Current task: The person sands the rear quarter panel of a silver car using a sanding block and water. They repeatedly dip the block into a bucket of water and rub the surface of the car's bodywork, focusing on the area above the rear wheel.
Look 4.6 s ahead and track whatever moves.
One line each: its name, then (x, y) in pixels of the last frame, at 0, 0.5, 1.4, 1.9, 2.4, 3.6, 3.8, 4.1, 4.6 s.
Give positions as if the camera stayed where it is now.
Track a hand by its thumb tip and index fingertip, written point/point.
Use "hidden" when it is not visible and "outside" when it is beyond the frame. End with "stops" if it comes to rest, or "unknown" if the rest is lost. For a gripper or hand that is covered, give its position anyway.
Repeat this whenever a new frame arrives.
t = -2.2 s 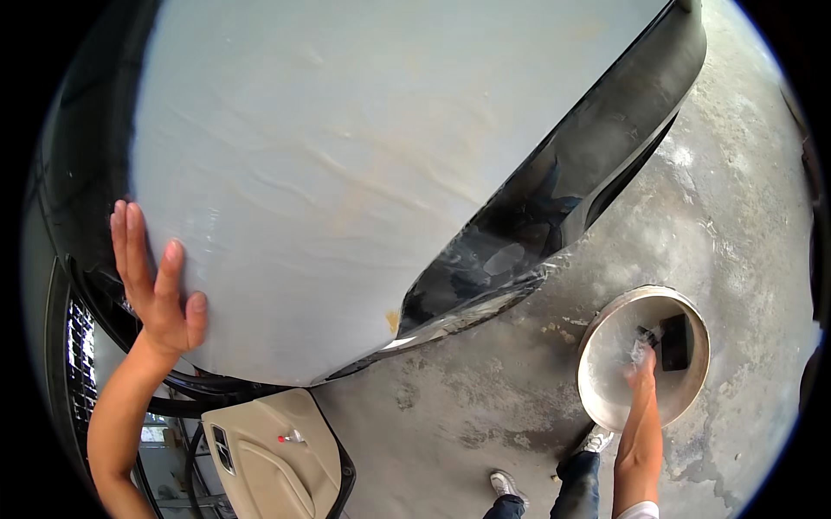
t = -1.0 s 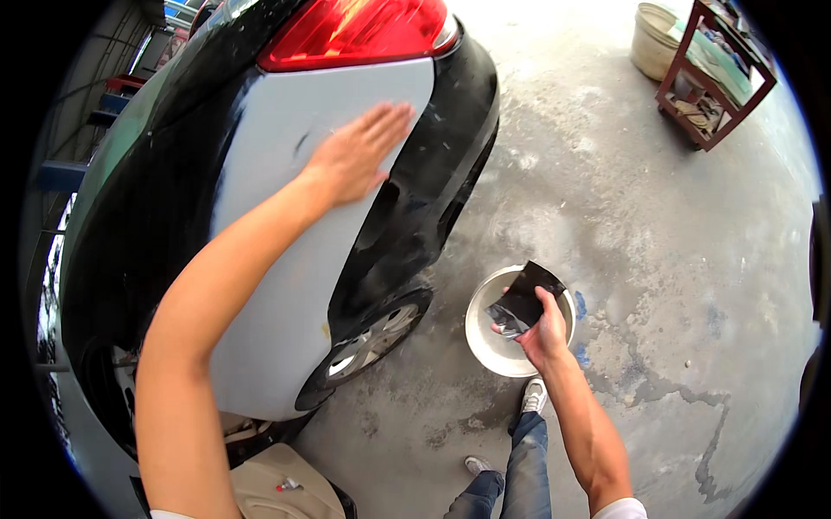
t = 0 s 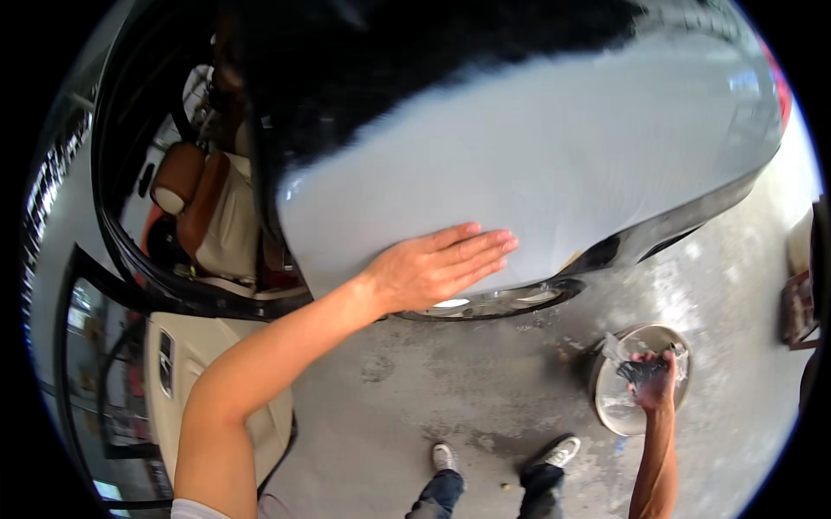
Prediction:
dark sandpaper-wrapped sanding block: (644, 374) (397, 65) (604, 346) (555, 366) (474, 260) (536, 245) (513, 266) (514, 261) (533, 244)
left hand: (468, 265)/(504, 253) (381, 220)/(392, 167) (339, 324)/(362, 301) (352, 153)/(424, 122) (322, 183)/(371, 132) (297, 179)/(347, 125) stops
right hand: (669, 348)/(651, 357) outside/(360, 27) (594, 353)/(595, 356) (559, 362)/(561, 353) (465, 275)/(526, 253) (512, 248)/(572, 232) (477, 259)/(554, 255) (480, 254)/(556, 251) (496, 232)/(569, 227)

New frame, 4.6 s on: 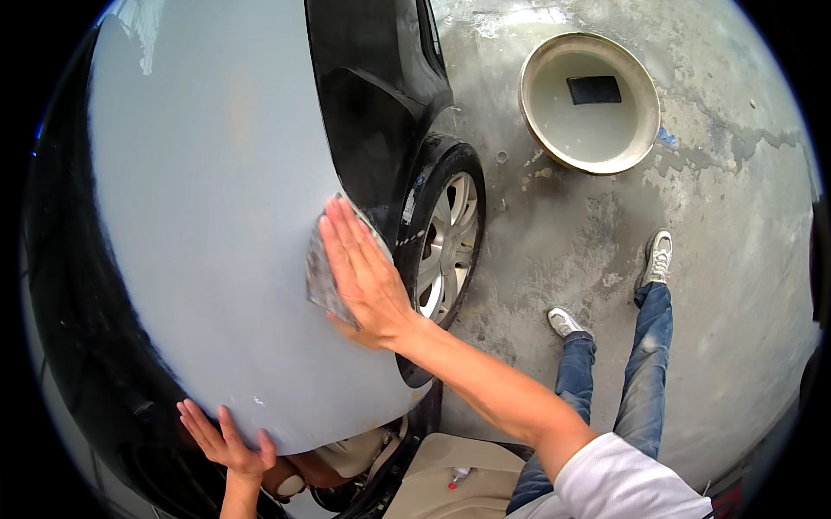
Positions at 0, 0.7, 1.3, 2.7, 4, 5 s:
dark sandpaper-wrapped sanding block: (338, 263) (375, 297) (343, 267) (354, 290) (402, 330) (582, 92)
right hand: (317, 302)/(327, 218) (362, 323)/(363, 250) (322, 305)/(335, 215) (363, 295)/(352, 239) (403, 350)/(396, 289) (570, 98)/(571, 87)

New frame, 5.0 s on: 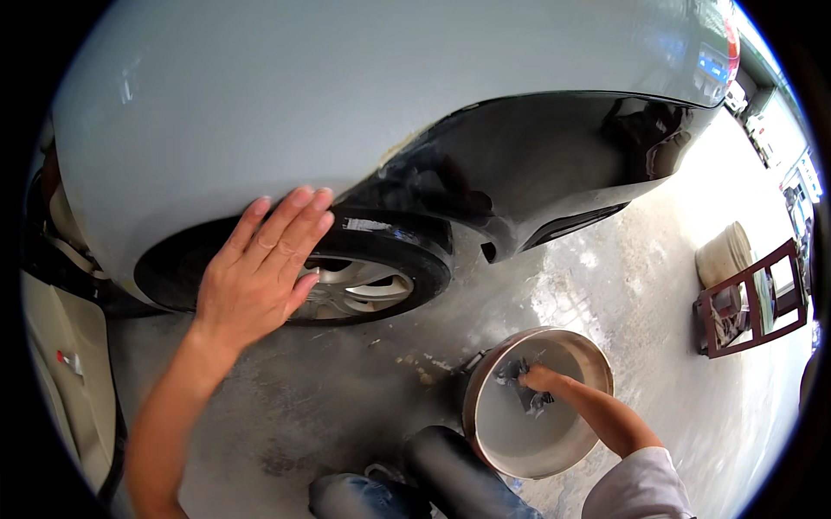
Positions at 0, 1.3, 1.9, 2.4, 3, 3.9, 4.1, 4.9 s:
dark sandpaper-wrapped sanding block: (530, 387) (565, 82) (579, 92) (513, 92) (488, 89) (461, 95) (437, 109) (434, 124)
left hand: (311, 276)/(332, 211) (417, 389)/(399, 369) (413, 400)/(392, 378) (399, 396)/(379, 376) (388, 405)/(370, 386) (386, 403)/(367, 385) (388, 400)/(370, 382) (395, 395)/(376, 377)
right hand: (520, 377)/(529, 374) (512, 86)/(508, 75) (526, 91)/(510, 79) (475, 111)/(457, 104) (448, 116)/(434, 113) (428, 118)/(414, 122) (408, 130)/(391, 132) (396, 143)/(386, 143)

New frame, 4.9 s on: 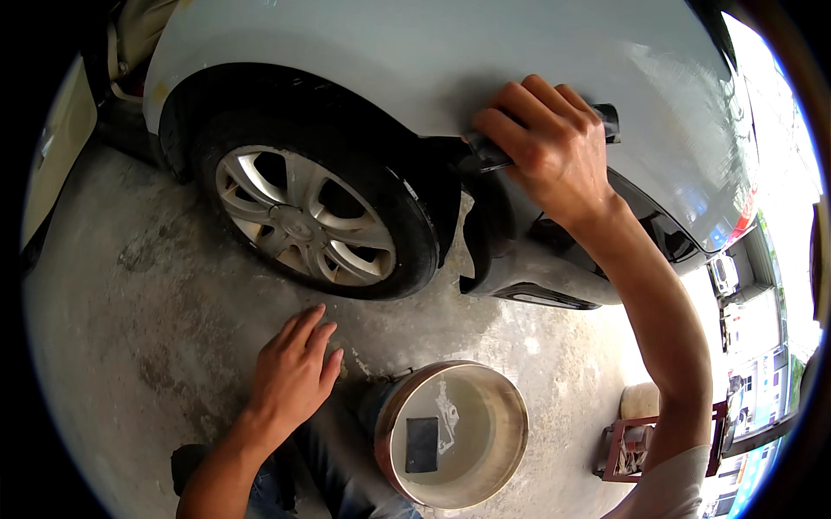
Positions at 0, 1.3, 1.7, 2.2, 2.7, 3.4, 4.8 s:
dark sandpaper-wrapped sanding block: (535, 139) (611, 130) (600, 135) (582, 134) (586, 133) (544, 122) (491, 373)
left hand: (337, 353)/(329, 326) (304, 363)/(297, 334) (306, 365)/(299, 334) (306, 360)/(300, 330) (310, 357)/(304, 329) (314, 356)/(308, 327) (381, 258)/(410, 211)
right hand: (499, 134)/(497, 129) (563, 129)/(583, 110) (553, 133)/(573, 114) (534, 134)/(556, 115) (541, 129)/(547, 117) (512, 130)/(525, 111) (477, 378)/(490, 368)

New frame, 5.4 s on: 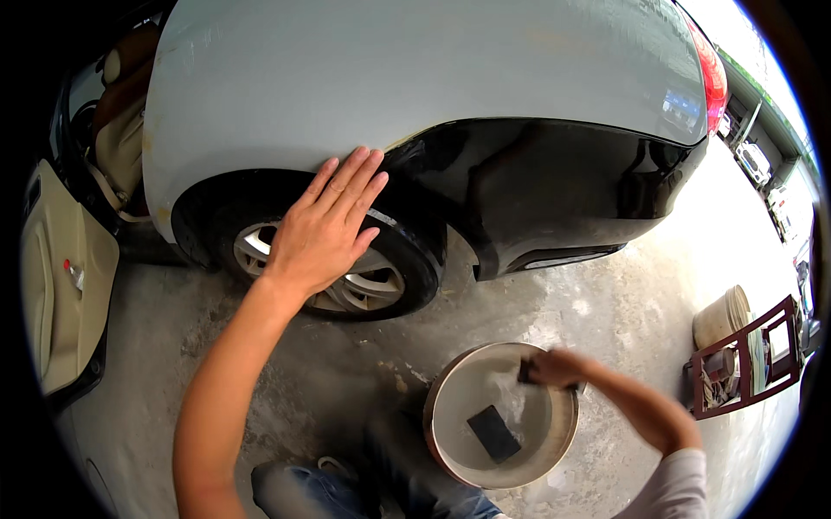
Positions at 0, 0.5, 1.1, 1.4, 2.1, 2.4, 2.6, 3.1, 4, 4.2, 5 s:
dark sandpaper-wrapped sanding block: (543, 372) (480, 263) (440, 294) (428, 295) (497, 127) (479, 104) (480, 103) (472, 99) (454, 105) (450, 105) (416, 115)
left hand: (368, 232)/(381, 170) (465, 322)/(444, 292) (432, 326)/(447, 322) (419, 321)/(420, 317) (361, 320)/(369, 317) (368, 327)/(374, 323) (375, 331)/(378, 327) (366, 329)/(372, 326) (353, 333)/(358, 331) (359, 332)/(362, 330) unknown
right hand: (526, 374)/(533, 369) (471, 239)/(474, 240) (431, 281)/(428, 274) (421, 292)/(413, 285) (467, 142)/(470, 121) (463, 109)/(447, 98) (453, 108)/(442, 96) (435, 119)/(431, 93) (423, 127)/(425, 101) (416, 134)/(418, 106) (400, 142)/(404, 117)

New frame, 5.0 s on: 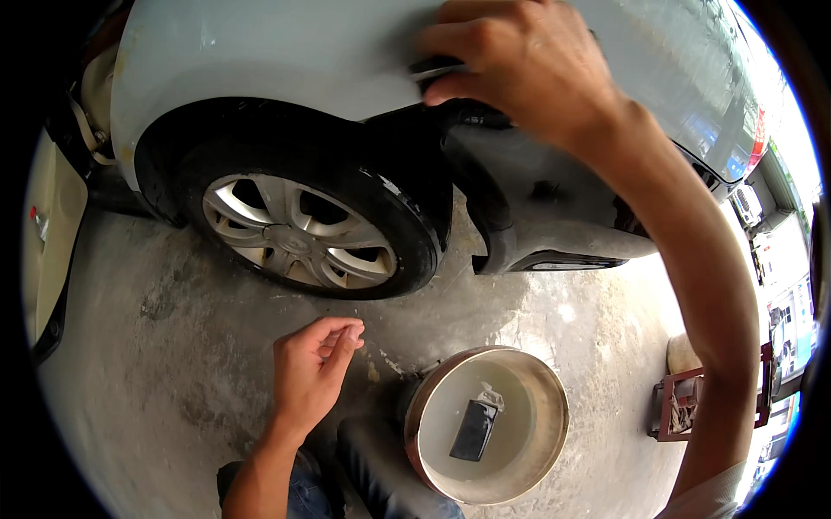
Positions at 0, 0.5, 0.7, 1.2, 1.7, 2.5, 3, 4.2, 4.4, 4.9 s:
dark sandpaper-wrapped sanding block: (483, 65) (464, 64) (498, 62) (479, 66) (504, 58) (500, 64) (524, 63) (500, 60) (489, 57) (441, 62)
right hand: (452, 94)/(464, 64) (435, 95)/(442, 63) (451, 88)/(457, 58) (452, 89)/(455, 57) (455, 85)/(458, 55) (475, 81)/(480, 53) (475, 88)/(484, 60) (453, 90)/(470, 60) (451, 87)/(466, 58) (414, 104)/(432, 74)

